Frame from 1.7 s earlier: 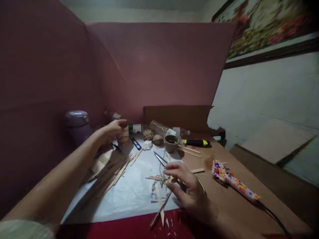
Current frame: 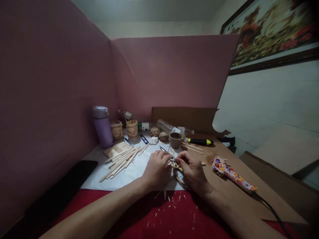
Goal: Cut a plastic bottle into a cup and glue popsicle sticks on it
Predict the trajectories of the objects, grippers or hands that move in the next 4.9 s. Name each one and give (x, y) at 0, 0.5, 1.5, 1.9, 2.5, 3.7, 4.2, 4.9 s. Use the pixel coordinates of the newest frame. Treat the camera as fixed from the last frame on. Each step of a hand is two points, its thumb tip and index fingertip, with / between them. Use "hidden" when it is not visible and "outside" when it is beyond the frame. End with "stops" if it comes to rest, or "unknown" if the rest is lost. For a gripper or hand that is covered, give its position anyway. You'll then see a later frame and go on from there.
clear plastic bottle with white label: (169, 128) (169, 128) (169, 128) (169, 128) (169, 128) (171, 118) (176, 121) (152, 167)
left hand: (168, 166)/(174, 160) (167, 165)/(171, 163) (166, 159)/(163, 168) (161, 159)/(167, 160) (163, 158)/(161, 166) (162, 163)/(166, 162) (153, 143)/(155, 145) (148, 138)/(154, 146)
right hand: (176, 157)/(177, 162) (177, 155)/(181, 164) (171, 164)/(167, 163) (184, 148)/(181, 151) unknown

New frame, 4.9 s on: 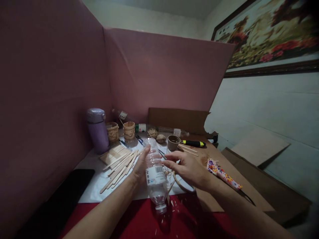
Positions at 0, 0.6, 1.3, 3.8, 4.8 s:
clear plastic bottle with white label: (156, 174) (158, 168) (162, 165) (243, 127) (227, 134)
left hand: (151, 144)/(157, 152) (147, 142)/(153, 147) (154, 147)/(157, 148) (164, 154)/(160, 151) (165, 155)/(161, 151)
right hand: (162, 160)/(160, 162) (151, 174)/(154, 162) (165, 161)/(159, 165) (223, 136)/(234, 136) (218, 136)/(230, 137)

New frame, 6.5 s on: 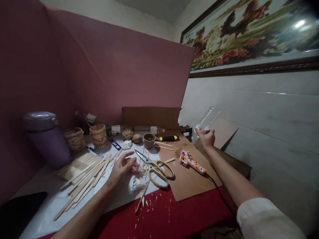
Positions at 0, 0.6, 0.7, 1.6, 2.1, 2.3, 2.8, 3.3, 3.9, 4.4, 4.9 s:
clear plastic bottle with white label: (206, 123) (161, 133) (152, 139) (128, 144) (130, 150) (131, 153) (129, 152) (127, 148) (155, 138) (164, 120) (166, 129)
left hand: (136, 157)/(134, 153) (125, 153)/(126, 156) (124, 152)/(126, 155) (126, 150)/(130, 151) (138, 161)/(138, 153) (136, 158)/(137, 153) (133, 155)/(134, 152) (133, 157)/(128, 149) (118, 147)/(119, 146) (105, 147)/(104, 148) (108, 149)/(106, 148)
right hand: (194, 130)/(204, 130) (169, 137)/(172, 127) (164, 141)/(163, 131) (147, 157)/(142, 153) (135, 176)/(139, 154) (134, 179)/(137, 157) (134, 177)/(137, 160) (135, 173)/(136, 160) (143, 161)/(150, 151) (147, 139)/(156, 132) unknown

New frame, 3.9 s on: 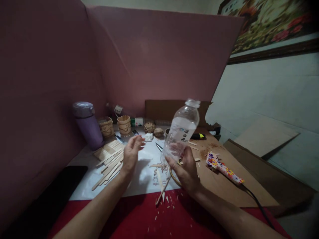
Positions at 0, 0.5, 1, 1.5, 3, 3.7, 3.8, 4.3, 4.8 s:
clear plastic bottle with white label: (180, 133) (193, 114) (193, 124) (194, 133) stops
popsicle stick cup with twine: (124, 125) (124, 125) (124, 125) (124, 125) (138, 126) (167, 166) (169, 169) (173, 170) (165, 164)
left hand: (142, 138)/(142, 137) (130, 136)/(129, 136) (133, 138)/(131, 137) (133, 139)/(131, 137) (132, 127)/(135, 124) (158, 176)/(166, 187) (158, 177)/(163, 191) (167, 180)/(172, 190) (157, 168)/(156, 180)
right hand: (166, 156)/(174, 146) (171, 133)/(181, 127) unknown

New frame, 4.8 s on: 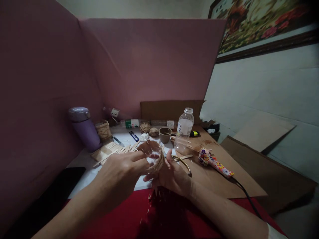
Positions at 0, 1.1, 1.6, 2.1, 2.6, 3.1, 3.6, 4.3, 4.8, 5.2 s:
popsicle stick cup with twine: (152, 159) (160, 160) (155, 172) (133, 146) (139, 153) (139, 152) (139, 151) (135, 152) (134, 152) (147, 164)
left hand: (145, 163)/(144, 174) (163, 174)/(160, 145) (156, 181)/(149, 147) (141, 152)/(145, 142) (131, 143)/(143, 145) (134, 145)/(143, 144) (132, 144)/(143, 144) (129, 145)/(143, 145) (128, 144)/(146, 146) (142, 150)/(158, 160)
right hand: (169, 147)/(146, 160) (161, 154)/(148, 158) (163, 153)/(148, 159) (163, 153)/(150, 163) (156, 159)/(158, 168) (156, 167)/(156, 174) (157, 165)/(156, 176) (155, 170)/(154, 177) (157, 170)/(155, 173) (166, 153)/(161, 147)

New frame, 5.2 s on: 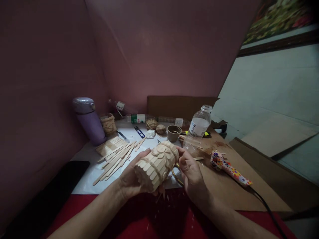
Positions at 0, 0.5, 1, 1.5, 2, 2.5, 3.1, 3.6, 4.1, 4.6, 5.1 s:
popsicle stick cup with twine: (157, 166) (160, 159) (164, 155) (162, 157) (167, 157) (150, 146) (141, 147) (142, 146) stops
left hand: (151, 149)/(168, 161) (145, 143)/(155, 151) (152, 153)/(152, 145) (149, 150)/(151, 144) (151, 153)/(154, 145) (127, 137)/(127, 138) (125, 138)/(127, 139) (143, 142)/(133, 134) (153, 146)/(134, 131) (154, 151)/(137, 131) (153, 155)/(137, 131)
right hand: (180, 156)/(172, 147) (176, 151)/(173, 152) (176, 149)/(174, 148) (177, 151)/(174, 149) (180, 151)/(175, 151) (149, 150)/(153, 151) (156, 143)/(152, 141) (168, 153)/(163, 153) (167, 155)/(161, 156) stops

